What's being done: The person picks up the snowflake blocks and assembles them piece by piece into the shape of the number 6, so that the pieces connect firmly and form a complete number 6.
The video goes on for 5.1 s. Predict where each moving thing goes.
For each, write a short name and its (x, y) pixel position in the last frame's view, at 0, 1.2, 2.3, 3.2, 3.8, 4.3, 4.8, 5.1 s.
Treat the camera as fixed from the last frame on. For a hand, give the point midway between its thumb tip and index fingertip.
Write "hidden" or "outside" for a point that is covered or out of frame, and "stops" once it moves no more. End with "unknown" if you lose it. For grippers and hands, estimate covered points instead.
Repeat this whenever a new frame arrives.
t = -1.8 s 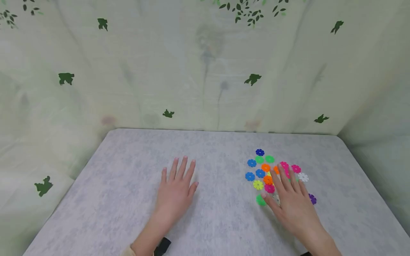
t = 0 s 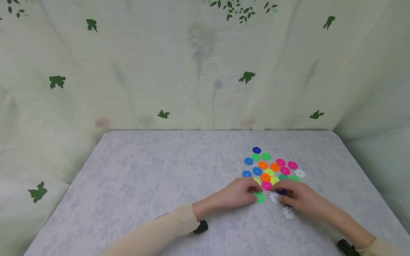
light green snowflake block: (259, 198) (254, 196) (214, 184) (207, 180) (216, 186) stops
white snowflake block: (275, 197) (278, 198) (264, 189) (238, 180) (228, 183) (226, 188) (225, 189) (223, 187)
left hand: (253, 195) (250, 196) (210, 182) (202, 176) (210, 183) (212, 187) (212, 187) (211, 184)
right hand: (266, 195) (269, 199) (257, 187) (232, 178) (226, 185) (223, 187) (221, 189) (219, 190)

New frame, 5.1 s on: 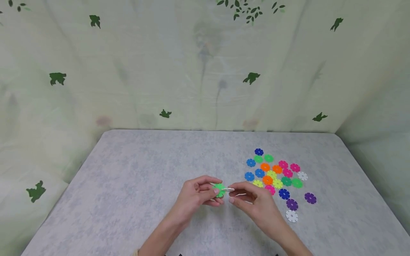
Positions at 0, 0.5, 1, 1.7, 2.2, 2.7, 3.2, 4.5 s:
light green snowflake block: (219, 191) (214, 184) (212, 183) (215, 186) (215, 186) (215, 186) (213, 186) (219, 191)
white snowflake block: (227, 189) (222, 182) (221, 180) (224, 183) (224, 183) (223, 183) (222, 183) (228, 188)
orange snowflake block: (268, 180) (268, 180) (268, 180) (267, 185) (269, 190) (271, 190) (260, 180) (238, 186)
left hand: (214, 186) (209, 181) (208, 179) (210, 182) unknown
right hand: (223, 192) (245, 180) (259, 178) (261, 184) (261, 190) (264, 189) (253, 179) (233, 183)

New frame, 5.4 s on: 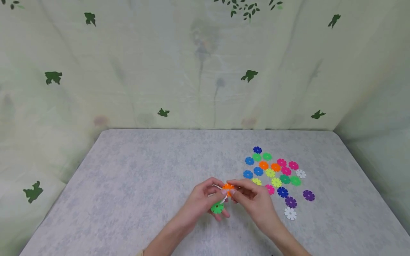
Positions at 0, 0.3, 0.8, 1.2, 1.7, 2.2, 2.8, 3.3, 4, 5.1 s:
light green snowflake block: (217, 208) (215, 209) (211, 202) (213, 202) (212, 201) (212, 202) (211, 201) (212, 202) (215, 204) (213, 212)
white snowflake block: (224, 200) (221, 201) (215, 194) (215, 193) (215, 192) (215, 193) (214, 192) (214, 192) (218, 193) (217, 202)
orange snowflake block: (228, 190) (225, 191) (218, 184) (218, 183) (217, 183) (218, 184) (217, 183) (218, 183) (221, 185) (223, 194)
pink snowflake block: (270, 189) (270, 189) (270, 189) (270, 189) (269, 189) (270, 189) (272, 184) (262, 178) (241, 183) (231, 190)
left hand: (221, 190) (220, 192) (213, 186) (212, 186) (211, 186) (212, 186) (211, 185) (211, 185) (215, 187) (216, 194)
right hand: (223, 187) (223, 188) (234, 184) (249, 190) (262, 188) (262, 190) (264, 183) (258, 175) (238, 180) (227, 189)

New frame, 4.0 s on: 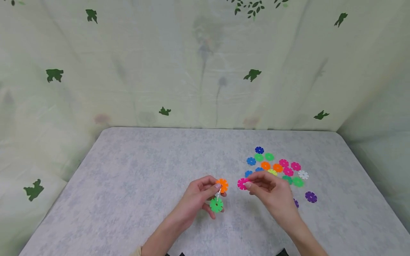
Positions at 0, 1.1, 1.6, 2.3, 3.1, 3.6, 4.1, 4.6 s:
white snowflake block: (219, 194) (219, 203) (219, 202) (216, 198) (218, 201) (219, 201) (217, 199) (216, 197)
orange snowflake block: (222, 186) (224, 195) (223, 193) (221, 190) (224, 193) (223, 192) (221, 191) (220, 189)
pink snowflake block: (243, 184) (233, 191) (231, 189) (228, 185) (231, 188) (230, 188) (229, 186) (227, 184)
dark blue snowflake block: (286, 193) (286, 193) (286, 193) (286, 193) (286, 193) (286, 191) (287, 192) (277, 185)
right hand: (240, 181) (229, 190) (230, 189) (261, 193) (281, 190) (277, 192) (278, 192) (271, 183)

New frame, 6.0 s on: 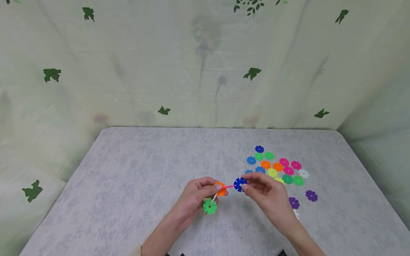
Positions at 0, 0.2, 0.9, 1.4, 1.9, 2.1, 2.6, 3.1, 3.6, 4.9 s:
light green snowflake block: (210, 207) (209, 207) (209, 207) (207, 207) (208, 208) (209, 206) (215, 213) (214, 223) (216, 219) (225, 217)
white snowflake block: (214, 198) (214, 198) (214, 200) (214, 200) (214, 201) (214, 198) (219, 203) (215, 213) (214, 209) (220, 208)
orange snowflake block: (220, 189) (220, 189) (220, 191) (220, 191) (220, 192) (221, 189) (222, 195) (217, 204) (213, 200) (213, 200)
pink snowflake block: (228, 187) (228, 187) (228, 190) (228, 190) (228, 192) (228, 188) (228, 190) (225, 196) (217, 191) (215, 189)
dark blue snowflake block: (240, 185) (240, 185) (239, 187) (237, 188) (236, 189) (237, 187) (236, 186) (231, 191) (222, 184) (217, 181)
left hand: (216, 187) (216, 187) (216, 190) (216, 189) (217, 190) (217, 188) (220, 187) (223, 191) (215, 185) (209, 182)
right hand: (236, 182) (235, 182) (234, 183) (233, 186) (231, 187) (232, 184) (231, 182) (226, 189) (238, 183) (285, 214)

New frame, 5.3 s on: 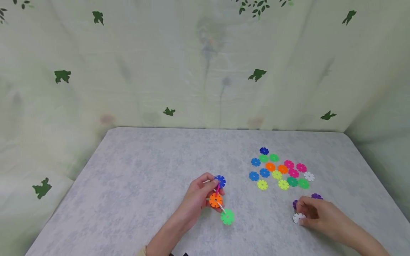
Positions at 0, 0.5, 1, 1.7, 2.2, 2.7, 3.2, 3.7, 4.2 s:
light green snowflake block: (227, 217) (229, 219) (229, 227) (228, 234) (228, 236) (228, 230) (229, 226) stops
white snowflake block: (222, 208) (223, 209) (224, 216) (223, 222) (223, 223) (223, 220) stops
orange snowflake block: (216, 201) (217, 202) (220, 206) (220, 211) (220, 213) (218, 209) stops
pink snowflake block: (218, 190) (221, 191) (224, 196) (225, 201) (225, 202) (221, 199) stops
dark blue snowflake block: (220, 182) (223, 183) (228, 188) (231, 194) (231, 195) (225, 191) stops
white snowflake block: (299, 218) (276, 201) (254, 191) (241, 189) (238, 192) (232, 186) stops
left hand: (212, 183) (216, 184) (221, 188) (224, 193) (224, 194) (221, 190) stops
right hand: (290, 218) (269, 198) (249, 188) (237, 191) (234, 191) (245, 187) (275, 195) (294, 204) (292, 207)

